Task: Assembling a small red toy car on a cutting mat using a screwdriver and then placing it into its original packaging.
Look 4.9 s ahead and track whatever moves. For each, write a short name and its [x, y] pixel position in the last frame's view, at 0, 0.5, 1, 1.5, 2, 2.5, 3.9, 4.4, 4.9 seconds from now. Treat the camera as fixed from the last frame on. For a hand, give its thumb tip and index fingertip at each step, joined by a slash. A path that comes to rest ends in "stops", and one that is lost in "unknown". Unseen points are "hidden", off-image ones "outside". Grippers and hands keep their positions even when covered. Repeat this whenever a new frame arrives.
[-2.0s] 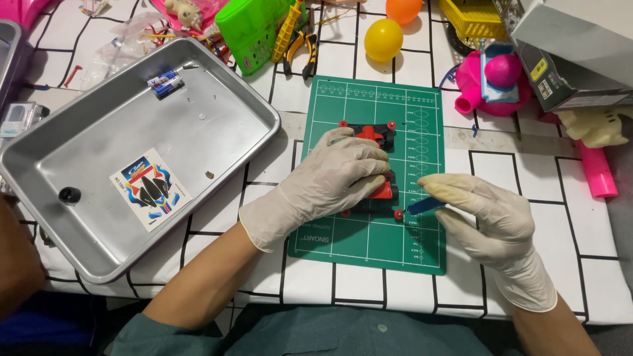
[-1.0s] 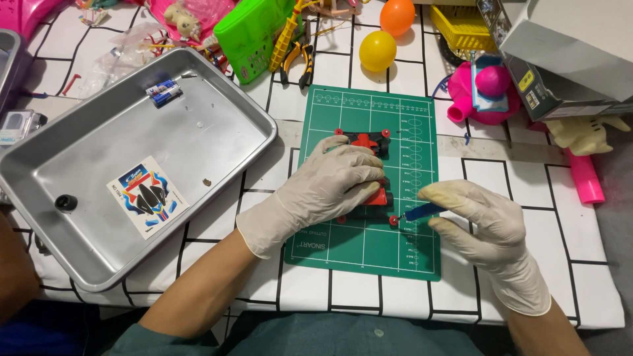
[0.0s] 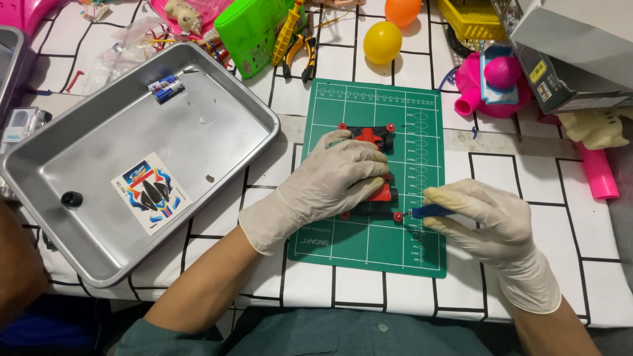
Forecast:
blue screwdriver: [428, 212] [430, 208] [485, 161] [483, 131] [494, 60] [444, 65] [411, 99] [433, 84] [367, 91]
tiny metal screw: hidden hidden hidden hidden hidden [377, 102] [373, 102] [369, 97] [346, 116]
left hand: [382, 184]/[388, 174] [383, 183]/[389, 175] [302, 109]/[308, 101] [220, 100]/[216, 91] [363, 99]/[358, 90] [373, 116]/[377, 96] [363, 106]/[370, 100] [353, 98]/[358, 76] [337, 103]/[326, 89]
right hand: [421, 222]/[435, 190] [425, 216]/[433, 179] [488, 158]/[499, 119] [490, 128]/[493, 101] [501, 58]/[520, 8] [444, 76]/[466, 9] [401, 117]/[427, 71] [423, 101]/[456, 35] [357, 101]/[354, 56]

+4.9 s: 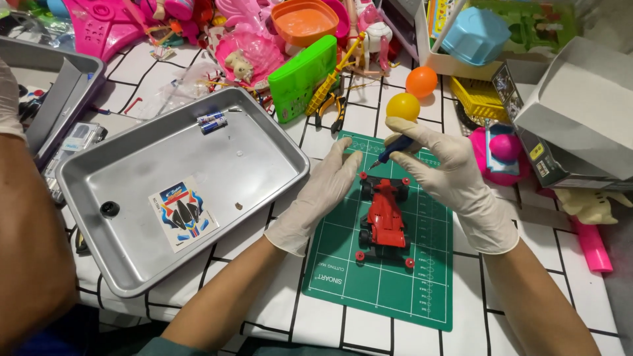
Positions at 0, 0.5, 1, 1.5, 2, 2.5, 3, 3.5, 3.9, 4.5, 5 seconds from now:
blue screwdriver: [393, 149] [381, 156] [378, 159] [376, 159] [378, 158] [379, 160] [381, 160] [382, 162] [381, 161] [409, 151] [497, 200]
left hand: [363, 155]/[352, 142] [360, 147]/[352, 146] [359, 146]/[360, 152] [361, 148]/[360, 155] [360, 147]/[360, 155] [359, 145]/[363, 155] [359, 147]/[362, 155] [358, 147]/[364, 157] [359, 147]/[364, 157] [358, 152]/[351, 144] [228, 136]/[219, 124]
right hand: [382, 156]/[385, 121] [377, 160]/[373, 128] [371, 162]/[366, 133] [376, 155]/[368, 136] [378, 157]/[378, 136] [380, 157]/[376, 137] [385, 157]/[377, 140] [379, 163]/[374, 141] [376, 165]/[369, 135] [405, 163]/[407, 119] [491, 209]/[507, 167]

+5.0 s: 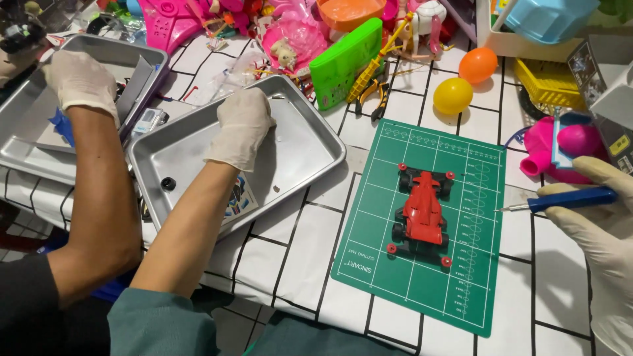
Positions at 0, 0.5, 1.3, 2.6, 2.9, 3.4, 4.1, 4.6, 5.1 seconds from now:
blue screwdriver: [558, 201] [546, 172] [518, 218] [500, 220] [505, 218] [501, 225] [412, 243] stops
tiny metal screw: hidden hidden [449, 206] [448, 197] [449, 197] [436, 224] hidden hidden hidden
left hand: [271, 123]/[264, 111] [393, 157]/[397, 153] [438, 202]/[444, 195] [442, 196]/[447, 194] [441, 197]/[445, 192] [412, 180]/[414, 181] [396, 213]/[403, 186] [393, 218]/[408, 188] [392, 221]/[409, 200]
right hand: [550, 210]/[575, 163] [538, 176]/[580, 125] [508, 226]/[565, 192] [494, 229]/[535, 207] [501, 225]/[539, 199] [505, 232]/[553, 193] [413, 246]/[415, 221] [409, 246]/[411, 219] [405, 246]/[406, 221]

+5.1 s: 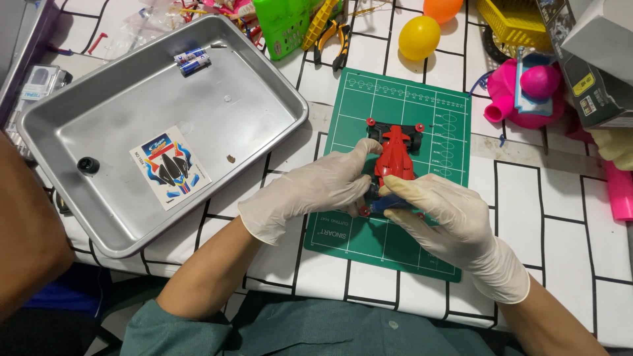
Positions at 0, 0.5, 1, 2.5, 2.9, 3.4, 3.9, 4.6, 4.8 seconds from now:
blue screwdriver: [387, 203] [382, 206] [378, 207] [371, 212] stops
right hand: [382, 206]/[383, 180] [388, 208]/[382, 189] [391, 204]/[383, 196] [381, 210]/[374, 212] [382, 213]/[376, 213] [378, 219]/[375, 213] [379, 217]/[372, 212] [377, 221]/[370, 216] [379, 223]/[373, 216]

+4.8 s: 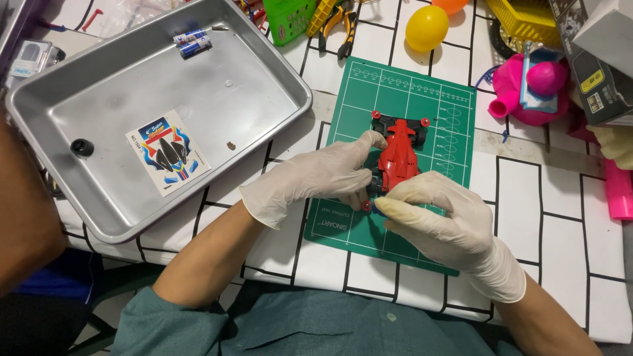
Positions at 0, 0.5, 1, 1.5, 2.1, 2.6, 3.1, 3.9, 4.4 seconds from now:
blue screwdriver: [377, 205] [375, 204] [399, 202] [551, 152] [518, 158] [522, 162] [524, 164] [523, 166] [531, 170]
left hand: [361, 176]/[384, 152] [360, 176]/[383, 153] [361, 176]/[385, 154] [353, 170]/[379, 154] [345, 158]/[361, 143] [338, 138]/[348, 129] [348, 133]/[346, 131] [349, 121]/[346, 131] [374, 120]/[361, 141]
right hand: [384, 215]/[380, 208] [385, 213]/[378, 206] [391, 210]/[402, 185] [556, 167]/[586, 149] [529, 175]/[546, 169] [534, 177]/[546, 181] [530, 179]/[541, 184] [541, 173]/[545, 169] outside

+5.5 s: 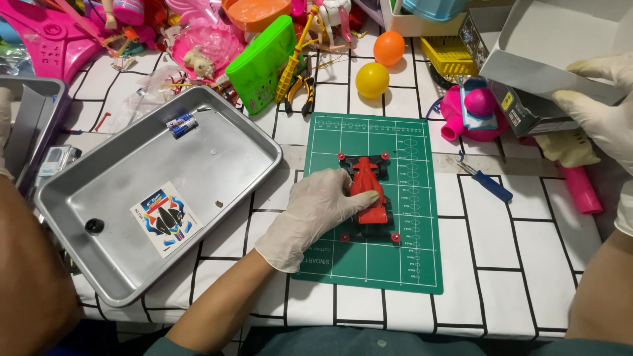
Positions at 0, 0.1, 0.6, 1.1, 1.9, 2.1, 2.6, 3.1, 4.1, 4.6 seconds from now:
red toy car: [368, 194] [368, 193] [369, 191] [376, 194] [379, 193] [367, 176] [271, 97] [341, 142] [366, 154] [363, 164]
white cardboard box tray: [564, 44] [563, 43] [565, 48] [573, 52] [569, 45] [568, 42] [444, 82] [375, 194] [375, 201] [375, 201]
left hand: [378, 195]/[343, 200] [377, 194]/[342, 201] [376, 193]/[345, 202] [386, 198]/[355, 199] [391, 197]/[370, 195] [377, 180]/[355, 182] [276, 99]/[279, 100] [353, 145]/[336, 147] [369, 151]/[352, 157] [335, 174]/[330, 158]
right hand: [559, 88]/[568, 73] [557, 88]/[566, 70] [559, 83]/[560, 68] [561, 86]/[568, 65] [572, 85]/[575, 67] [587, 80]/[582, 64] [466, 162]/[456, 162] [398, 253]/[380, 256] [377, 155]/[394, 145] [366, 164]/[378, 154]

